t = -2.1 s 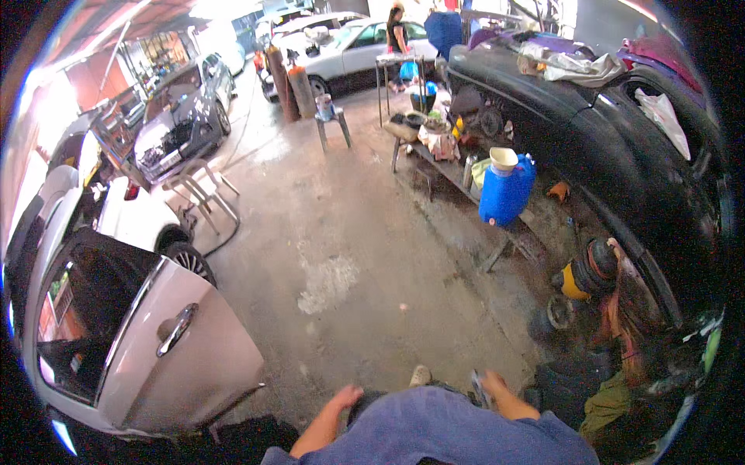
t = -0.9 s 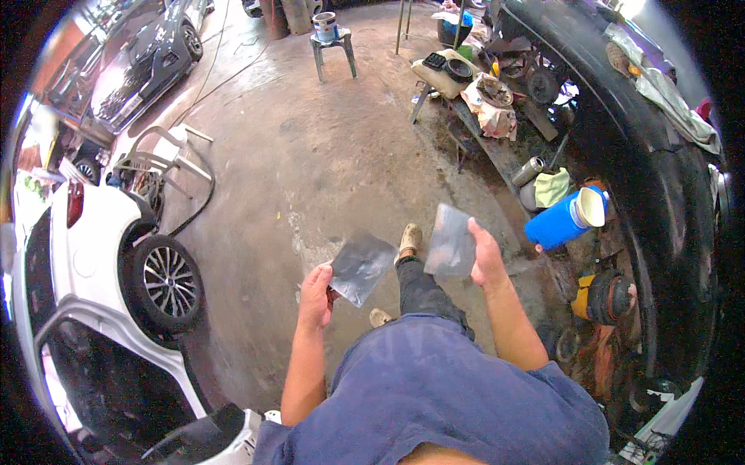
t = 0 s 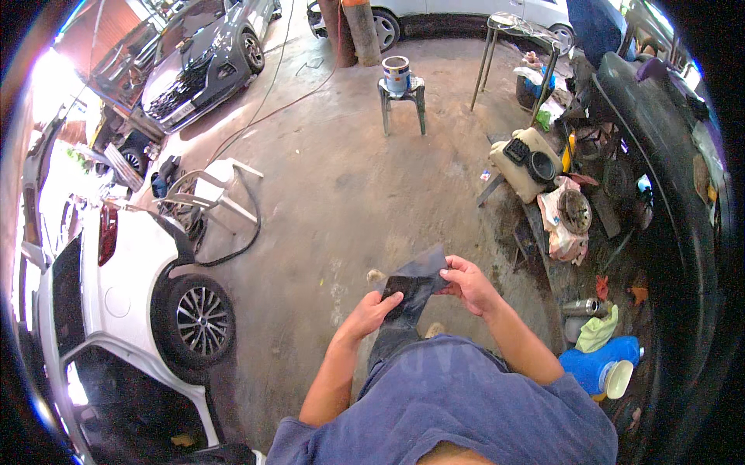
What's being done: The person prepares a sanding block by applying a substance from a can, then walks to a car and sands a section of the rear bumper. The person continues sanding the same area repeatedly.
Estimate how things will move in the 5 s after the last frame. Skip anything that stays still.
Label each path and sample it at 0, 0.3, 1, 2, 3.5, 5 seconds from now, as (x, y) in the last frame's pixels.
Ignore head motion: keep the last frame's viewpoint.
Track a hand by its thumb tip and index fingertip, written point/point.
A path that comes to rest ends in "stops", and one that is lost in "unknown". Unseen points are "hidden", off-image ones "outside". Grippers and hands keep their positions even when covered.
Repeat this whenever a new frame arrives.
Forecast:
dark metal putty spreader: (404, 295) (393, 242) (333, 130) (355, 65) (390, 69) (379, 76)
light silver putty spreader: (426, 266) (403, 228) (354, 117) (429, 40) (414, 75) hidden
left hand: (401, 295)/(406, 299) (395, 241)/(394, 241) (331, 125)/(336, 133) (348, 59)/(354, 64) (389, 64)/(388, 68) (375, 75)/(375, 75)
right hand: (445, 269)/(436, 259) (396, 218)/(396, 204) (421, 116)/(428, 125) (435, 37)/(434, 38) (415, 72)/(414, 78) (398, 78)/(399, 82)

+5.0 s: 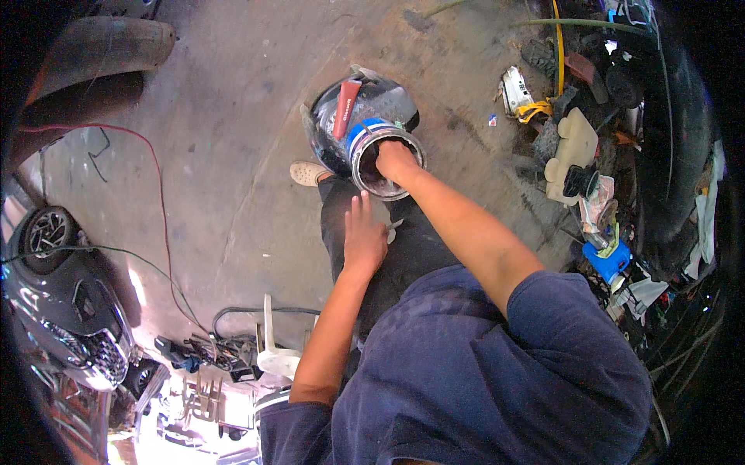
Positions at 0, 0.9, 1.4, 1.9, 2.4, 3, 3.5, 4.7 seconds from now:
dark metal putty spreader: (376, 216) hidden hidden (348, 242) (392, 180) (350, 207) (326, 430) (373, 432)
light silver putty spreader: hidden hidden hidden (413, 182) (477, 220) (412, 345) (378, 457) (401, 411)
left hand: (383, 236)/(379, 232) (379, 241)/(377, 235) (379, 236)/(376, 236) (343, 232)/(340, 227) (377, 160)/(384, 158) (324, 228)/(322, 191) (312, 439)/(310, 423) (360, 436)/(359, 429)
right hand: (384, 158)/(384, 155) (372, 160)/(373, 155) (367, 151)/(367, 148) (424, 182)/(420, 166) (495, 221)/(488, 197) (514, 352)/(481, 360) (410, 444)/outside (426, 394)/(398, 421)

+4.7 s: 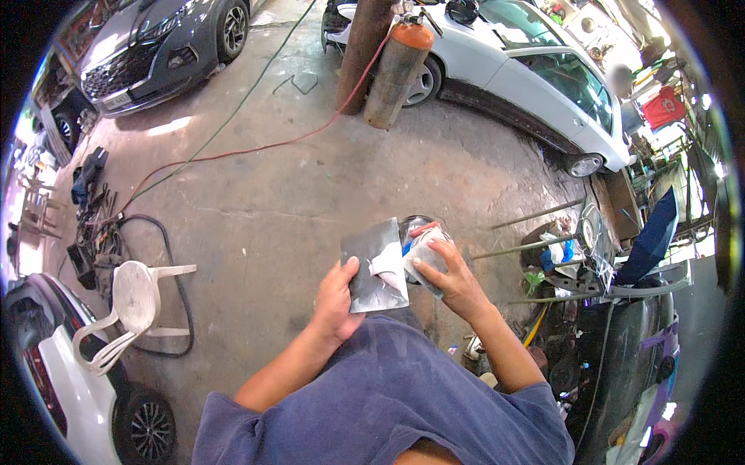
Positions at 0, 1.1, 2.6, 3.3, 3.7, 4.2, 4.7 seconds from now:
dark metal putty spreader: (375, 265) (363, 203) (375, 233) (365, 218) (345, 202) (360, 214) (350, 212)
light silver putty spreader: (427, 258) (404, 274) (426, 269) (418, 264) (414, 262) (410, 281) (416, 275)
left hand: (355, 259)/(369, 251) (354, 212)/(356, 209) (359, 230)/(364, 222) (341, 217)/(347, 205) (327, 195)/(335, 184) (349, 207)/(354, 199) (337, 202)/(344, 195)
right hand: (434, 281)/(418, 262) (412, 294)/(397, 279) (423, 285)/(429, 253) (410, 290)/(405, 262) (427, 268)/(416, 243) (418, 288)/(400, 261) (428, 282)/(410, 259)

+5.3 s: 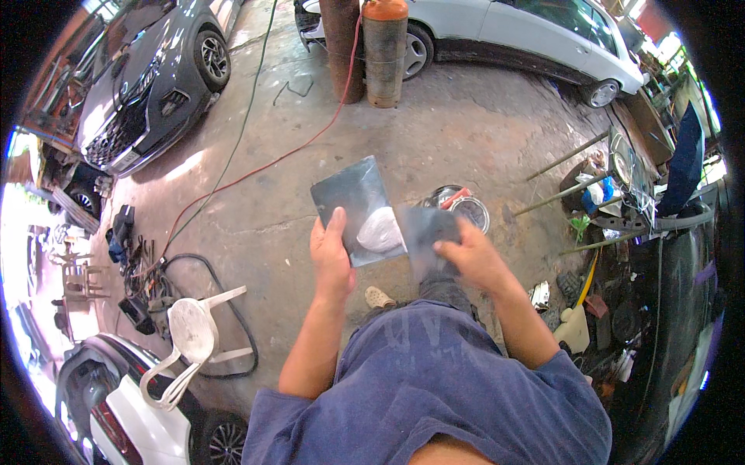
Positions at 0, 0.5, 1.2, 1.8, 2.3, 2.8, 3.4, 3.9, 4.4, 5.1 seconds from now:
dark metal putty spreader: (359, 212) (370, 218) (362, 203) (367, 233) (433, 230) (419, 229) (410, 246) (401, 256) (351, 306) (382, 302)
light silver putty spreader: (428, 242) (412, 215) (425, 254) (447, 250) (443, 183) (411, 201) (396, 225) (381, 229) (318, 278) (355, 267)
red hardener tube: (455, 198) (455, 198) (455, 198) (455, 198) (455, 198) (455, 198) (455, 210) (452, 174) (421, 227) (456, 276)
left hand: (336, 210)/(345, 199) (363, 223)/(364, 211) (350, 203)/(356, 198) (351, 239)/(355, 227) (416, 221)/(420, 214) (409, 222)/(406, 223) (400, 242)/(396, 246) (390, 258)/(391, 254) (339, 312)/(339, 300) (368, 306)/(371, 292)
right hand: (437, 247)/(429, 228) (425, 242)/(401, 229) (429, 290)/(422, 265) (449, 266)/(443, 244) (468, 186)/(448, 178) (472, 192)/(470, 195) (452, 200)/(454, 208) (451, 165)/(450, 167) (416, 209)/(413, 208) (446, 248)/(434, 253)

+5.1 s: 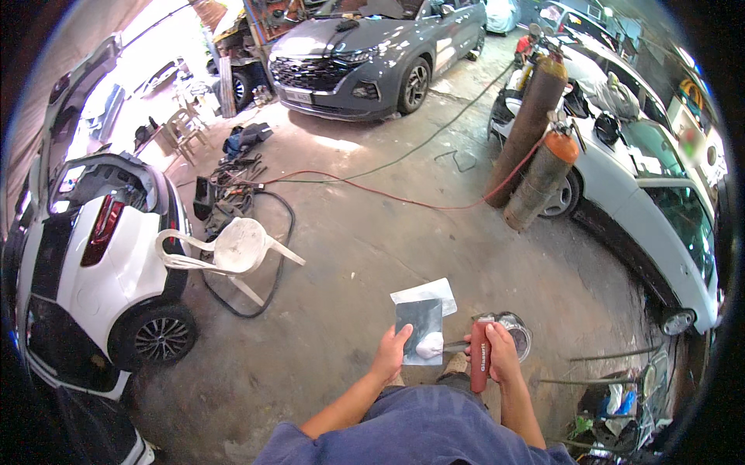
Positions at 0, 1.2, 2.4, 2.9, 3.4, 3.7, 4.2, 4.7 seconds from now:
dark metal putty spreader: (419, 332) (437, 341) (442, 337) (447, 340) (457, 343) (466, 341) (498, 319) (520, 296)
light silver putty spreader: (424, 295) (445, 302) (449, 296) (457, 301) (468, 307) (477, 308) (517, 295) (526, 273)
red hardener tube: (480, 355) (482, 364) (484, 353) (482, 345) (482, 344) (486, 343) (562, 320) (550, 293)
left hand: (410, 326)/(418, 321) (428, 334)/(437, 333) (432, 333)/(442, 330) (439, 344)/(444, 331) (450, 348)/(451, 332) (463, 345)/(464, 333) (493, 309)/(495, 309) (518, 291)/(517, 293)
right hand: (490, 328)/(479, 327) (472, 353)/(475, 347) (468, 346)/(464, 341) (474, 347)/(465, 344) (480, 349)/(472, 349) (488, 347)/(480, 346) (557, 316)/(550, 314) (549, 294)/(544, 293)

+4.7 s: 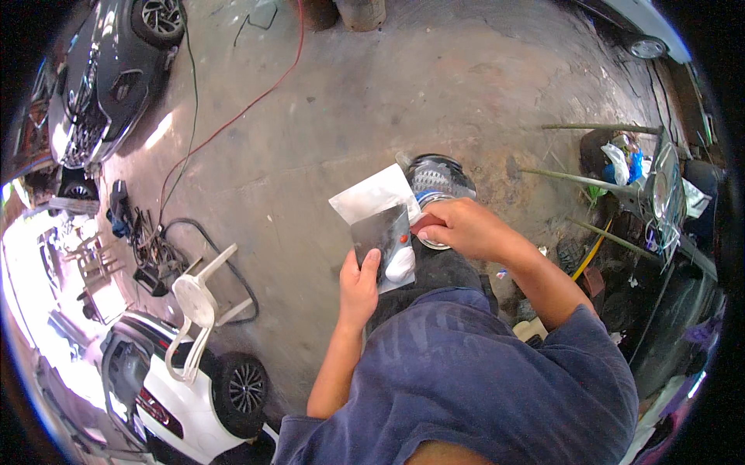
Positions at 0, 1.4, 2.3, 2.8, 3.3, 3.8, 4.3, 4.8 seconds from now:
dark metal putty spreader: (384, 248) (372, 257) (311, 266) (184, 285) (151, 265) (93, 167) (90, 131) (78, 128)
light silver putty spreader: (374, 195) (358, 218) (298, 225) (164, 259) (135, 248) (77, 145) (112, 66) (81, 110)
red hardener tube: (428, 223) (435, 136) (437, 180) (437, 180) hidden hidden hidden hidden
left hand: (373, 251)/(379, 239) (360, 259)/(362, 253) (297, 270)/(303, 258) (178, 290)/(182, 277) (143, 269)/(151, 264) (86, 175)/(91, 161) (82, 138)/(90, 127) (75, 133)/(80, 124)
right hand: (426, 235)/(419, 228) (436, 140)/(431, 138) (393, 190)/(390, 170) (302, 245)/(310, 231) (244, 223)/(254, 214) (81, 123)/(84, 138) (112, 70)/(115, 63) (88, 111)/(78, 118)

